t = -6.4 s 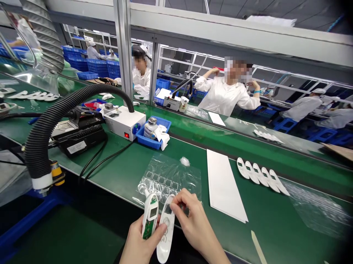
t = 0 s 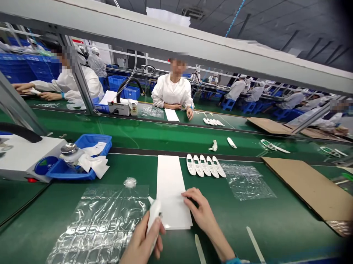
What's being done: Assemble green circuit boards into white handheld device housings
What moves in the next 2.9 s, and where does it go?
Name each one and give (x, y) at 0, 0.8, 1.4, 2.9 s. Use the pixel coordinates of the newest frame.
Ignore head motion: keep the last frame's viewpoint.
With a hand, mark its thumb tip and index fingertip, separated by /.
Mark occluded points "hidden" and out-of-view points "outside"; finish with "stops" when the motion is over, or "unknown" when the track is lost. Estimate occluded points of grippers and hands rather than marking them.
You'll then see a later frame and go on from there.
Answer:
white device body with green circuit board: (154, 219) (160, 218) (147, 235) (144, 243)
white front cover with buttons: (156, 221) (160, 222) (148, 237) (144, 245)
small clear display lens: hidden (162, 206) (150, 219) (148, 225)
left hand: (163, 213)/(168, 223) (161, 202)/(171, 213) (144, 212)/(156, 242) (140, 215)/(151, 251)
right hand: (183, 201)/(179, 200) (194, 197)/(195, 208) (154, 214)/(153, 228) (151, 216)/(152, 230)

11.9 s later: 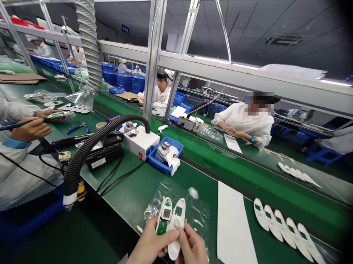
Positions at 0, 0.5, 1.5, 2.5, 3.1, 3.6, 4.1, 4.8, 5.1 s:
white device body with green circuit board: (164, 217) (162, 225) (142, 222) (151, 230) (151, 231) (107, 232) (36, 245) (36, 247) (59, 234)
white front cover with buttons: (176, 228) (173, 239) (156, 230) (163, 242) (163, 243) (138, 231) (59, 232) (59, 235) (89, 242)
small clear display lens: hidden hidden hidden (168, 224) (168, 224) (142, 214) (57, 220) (58, 223) (90, 226)
left hand: (179, 226)/(170, 222) (177, 234)/(172, 234) (159, 226)/(150, 235) (163, 238)/(160, 238) (163, 238)/(160, 238) (103, 227)/(116, 225) (31, 228)/(58, 230) (32, 228)/(53, 237) (57, 215)/(76, 221)

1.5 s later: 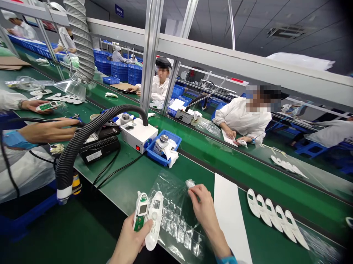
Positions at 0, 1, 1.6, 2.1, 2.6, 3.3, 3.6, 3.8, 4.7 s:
white device body with green circuit board: (141, 213) (150, 220) (149, 221) (105, 224) (30, 239) (29, 241) (54, 227) (57, 239) (89, 238)
white front cover with buttons: (154, 220) (162, 231) (162, 232) (136, 222) (54, 226) (54, 228) (86, 233) (93, 243) (109, 241)
small clear display lens: hidden (166, 214) (166, 214) (140, 205) (51, 214) (52, 217) (87, 218) (96, 223) hidden
left hand: (158, 216)/(149, 225) (162, 227)/(159, 227) (162, 227)/(159, 228) (101, 219)/(114, 216) (22, 223)/(53, 224) (23, 223)/(48, 231) (51, 209)/(71, 214) (55, 218)/(77, 220) (95, 227)/(103, 221)
right hand: (188, 191)/(186, 195) (172, 211)/(173, 222) (168, 213)/(173, 220) (133, 218)/(130, 222) (57, 210)/(55, 222) (57, 212)/(52, 228) (92, 219)/(80, 238) (100, 228)/(86, 239) (104, 253)/(112, 228)

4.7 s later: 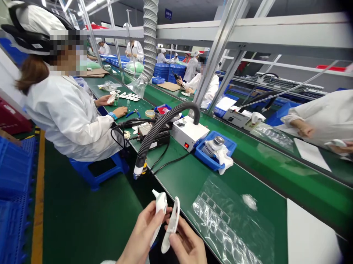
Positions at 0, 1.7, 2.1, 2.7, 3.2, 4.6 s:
white device body with green circuit board: (159, 214) hidden outside outside outside outside
white front cover with buttons: (172, 224) hidden outside outside outside outside
right hand: (172, 233)/(171, 213) outside outside outside outside outside

